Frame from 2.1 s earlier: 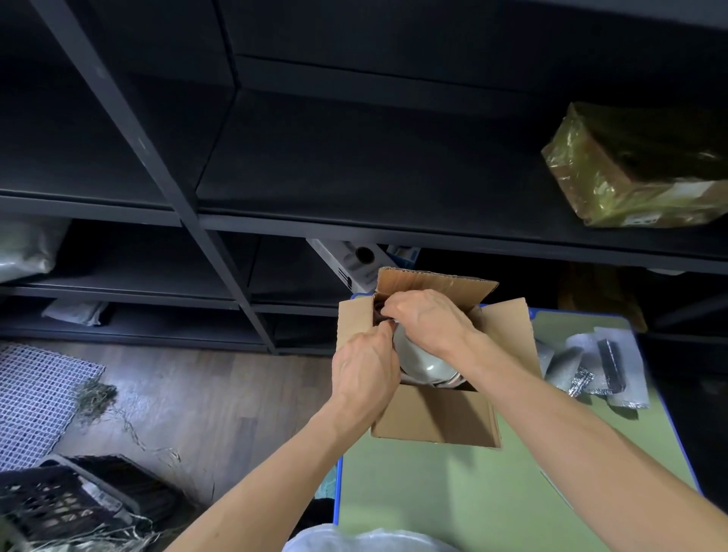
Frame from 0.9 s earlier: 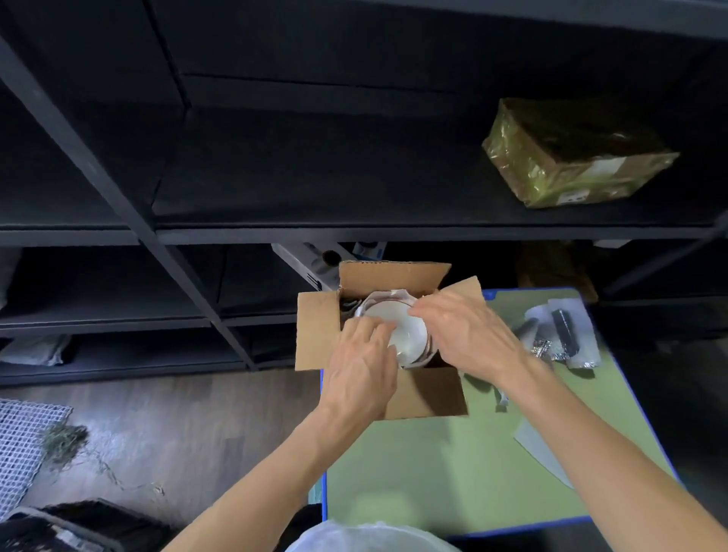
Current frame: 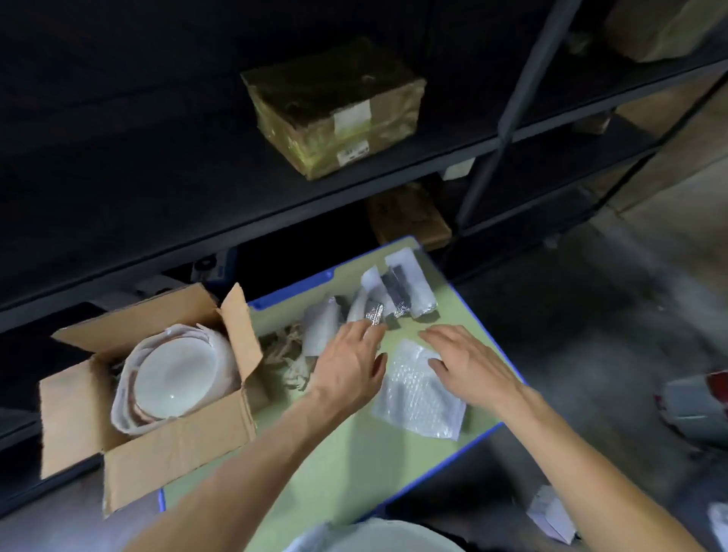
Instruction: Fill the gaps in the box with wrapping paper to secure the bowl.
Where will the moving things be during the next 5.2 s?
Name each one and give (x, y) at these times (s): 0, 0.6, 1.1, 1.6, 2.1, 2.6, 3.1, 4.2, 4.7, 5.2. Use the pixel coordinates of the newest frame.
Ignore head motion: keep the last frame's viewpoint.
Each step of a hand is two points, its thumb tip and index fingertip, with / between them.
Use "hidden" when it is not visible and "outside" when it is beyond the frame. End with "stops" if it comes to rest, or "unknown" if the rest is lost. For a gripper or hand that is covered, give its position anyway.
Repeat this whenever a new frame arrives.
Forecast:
white foil-lined bubble wrap piece: (411, 282) (411, 282) (434, 267) (360, 287) (335, 317) (322, 342) (237, 333) (145, 398) (133, 417) (98, 432)
left hand: (383, 352)/(383, 325) (393, 339)/(394, 317) (415, 307)/(411, 289) (368, 284)/(366, 280) (328, 292)/(339, 307) (291, 330)/(296, 320) (205, 334)/(204, 307) (121, 417)/(103, 422) (118, 407)/(123, 404) (114, 402)/(121, 405)
right hand: (431, 357)/(421, 327) (423, 301)/(436, 285) (450, 294)/(456, 287) (371, 321)/(376, 286) (335, 315)/(338, 300) (311, 315)/(300, 311) (225, 339)/(214, 327) (142, 395)/(131, 387) (156, 410)/(126, 408) (105, 426)/(98, 425)

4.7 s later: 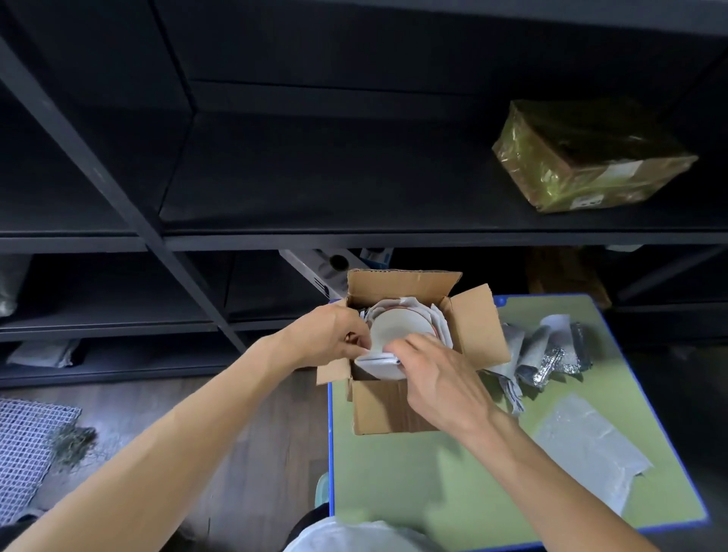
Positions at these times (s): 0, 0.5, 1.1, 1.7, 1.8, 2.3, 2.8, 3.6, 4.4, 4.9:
white foil-lined bubble wrap piece: (379, 363) (360, 363) (363, 353) (361, 359) (360, 358) (359, 365) (359, 363) (363, 368) stops
left hand: (370, 349)/(369, 348) (361, 343)/(363, 347) (358, 338)/(368, 344) (362, 336)/(374, 342) (362, 335)/(374, 342) (362, 338)/(373, 344) (363, 339)/(373, 344) (357, 344)/(368, 345) (356, 350)/(369, 345) (357, 353)/(371, 352)
right hand: (416, 366)/(391, 354) (372, 362)/(369, 358) (362, 346)/(371, 336) (358, 361)/(359, 343) (358, 361)/(360, 344) (368, 362)/(358, 360) (365, 368)/(361, 374) (384, 366)/(402, 384) (366, 376)/(360, 378) (343, 381)/(366, 377)

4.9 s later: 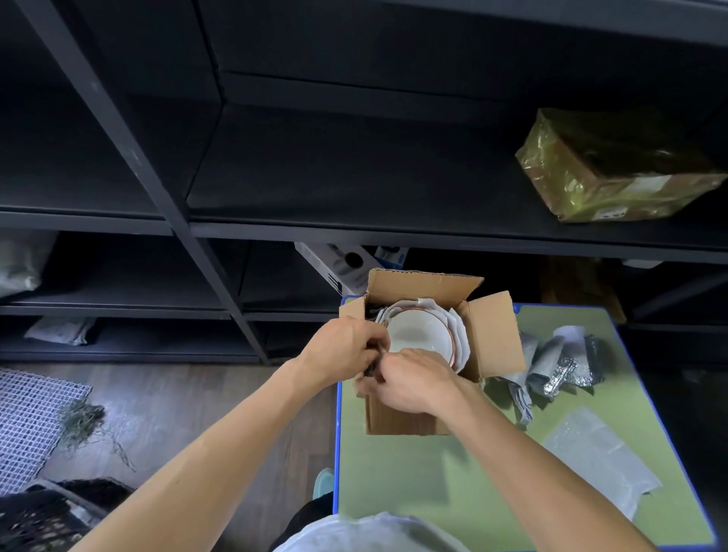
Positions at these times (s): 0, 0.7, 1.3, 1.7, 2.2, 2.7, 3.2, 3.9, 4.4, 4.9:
white foil-lined bubble wrap piece: (526, 355) (526, 355) (526, 355) (526, 355) (526, 355) (538, 363) (561, 367) (590, 387) (587, 401) (531, 335)
left hand: (372, 348)/(385, 348) (377, 344)/(387, 347) (366, 346)/(380, 343) (475, 390)/(477, 391) (560, 405)/(558, 387) (521, 361)/(514, 348) (544, 374)/(540, 366) (612, 415)/(579, 397) (580, 385)/(577, 364) (481, 336)/(476, 330)
right hand: (357, 375)/(379, 373) (356, 374)/(378, 369) (443, 383)/(433, 385) (496, 403)/(484, 398) (589, 430)/(575, 408) (581, 402)/(564, 386) (562, 374)/(570, 363) (607, 375)/(595, 402) (586, 387)/(597, 400) (546, 337)/(530, 310)

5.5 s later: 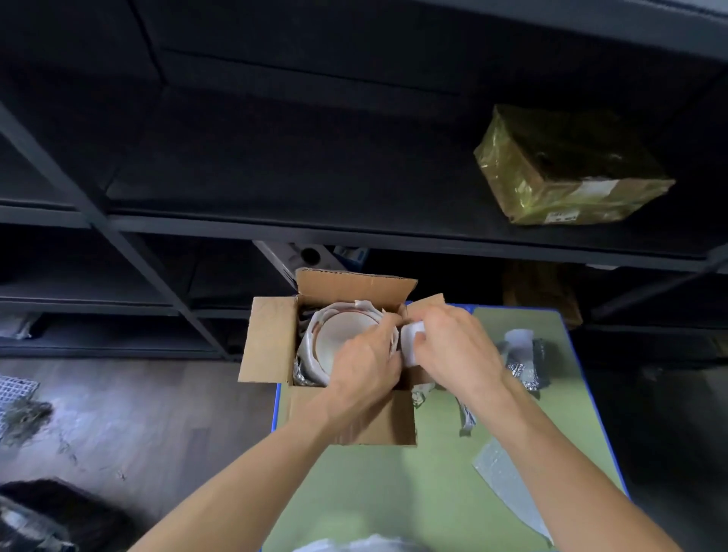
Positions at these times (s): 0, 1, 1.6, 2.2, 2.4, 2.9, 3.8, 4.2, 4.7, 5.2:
white foil-lined bubble wrap piece: (413, 343) (393, 346) (399, 345) stops
left hand: (398, 342)/(401, 323) (389, 348)/(392, 327) (391, 351)/(396, 323) (452, 364)/(446, 371) (494, 398)/(479, 403) (495, 390)/(489, 375) (544, 385)/(514, 376) (546, 386)/(532, 378) (534, 378)/(523, 353) (518, 362)/(511, 347)
right hand: (424, 329)/(420, 331) (403, 327)/(399, 323) (407, 342)/(406, 336) (483, 364)/(483, 363) (503, 394)/(499, 394) (496, 380)/(495, 355) (529, 395)/(530, 385) (531, 397)/(531, 392) (561, 387)/(553, 352) (512, 403)/(526, 366)

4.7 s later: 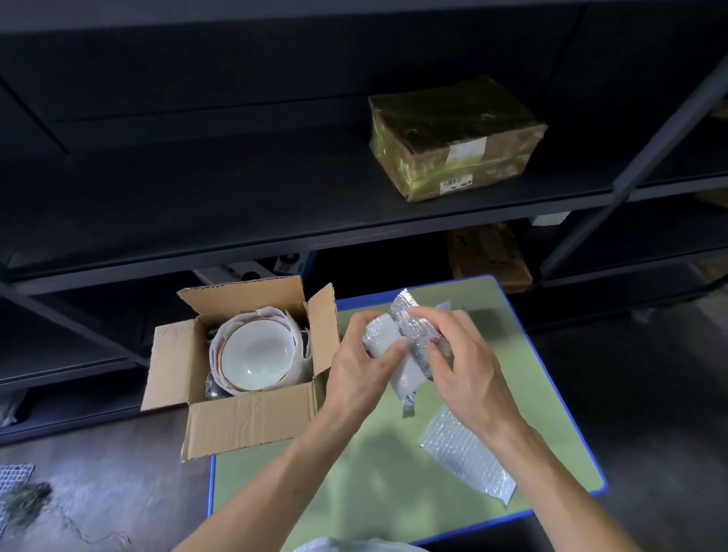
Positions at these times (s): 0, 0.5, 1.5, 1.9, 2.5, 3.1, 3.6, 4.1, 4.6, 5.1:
white foil-lined bubble wrap piece: (404, 341) (404, 323) (387, 325) (349, 332) (298, 321) (310, 360) (302, 367) (300, 371) stops
left hand: (406, 340)/(392, 319) (390, 329)/(380, 315) (387, 335)/(372, 333) (339, 328)/(332, 314) (283, 314)/(279, 309) (293, 378)/(287, 352) (277, 365)/(288, 343) (278, 366)/(283, 345) (281, 366)/(287, 355) (285, 365)/(284, 366)
right hand: (434, 343)/(411, 310) (386, 369)/(392, 330) (392, 356)/(397, 345) (354, 334)/(364, 307) (278, 328)/(283, 307) (320, 355)/(297, 354) (298, 363)/(289, 373) (298, 363)/(287, 372) (309, 366)/(296, 380) (317, 369)/(302, 379)

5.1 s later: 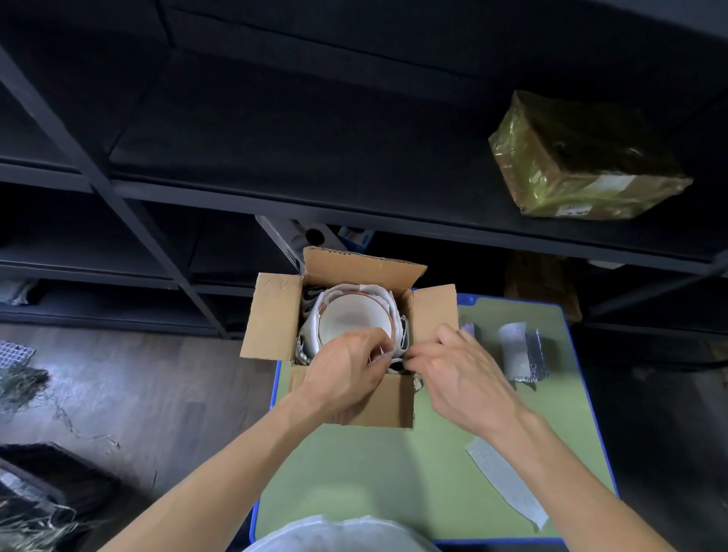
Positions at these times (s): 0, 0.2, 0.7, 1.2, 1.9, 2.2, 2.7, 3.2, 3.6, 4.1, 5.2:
white foil-lined bubble wrap piece: (522, 352) (522, 352) (522, 352) (522, 352) (521, 349) (523, 349) (509, 354) (510, 380) (511, 389) (519, 379) (428, 288)
left hand: (390, 351)/(387, 352) (391, 352)/(389, 347) (398, 351)/(398, 332) (420, 328)/(425, 328) (510, 384)/(508, 370) (491, 374)/(499, 347) (515, 374)/(527, 356) (500, 392)/(524, 366) (532, 404)/(509, 390) (544, 388)/(533, 375) (401, 301)/(404, 286)
right hand: (428, 367)/(403, 370) (429, 372)/(407, 375) (423, 368)/(402, 366) (485, 357)/(467, 358) (536, 377)/(528, 366) (539, 374)/(528, 364) (555, 379)/(542, 367) (547, 387)/(532, 383) (540, 408)/(552, 408) (545, 392)/(550, 392) (450, 284)/(433, 270)

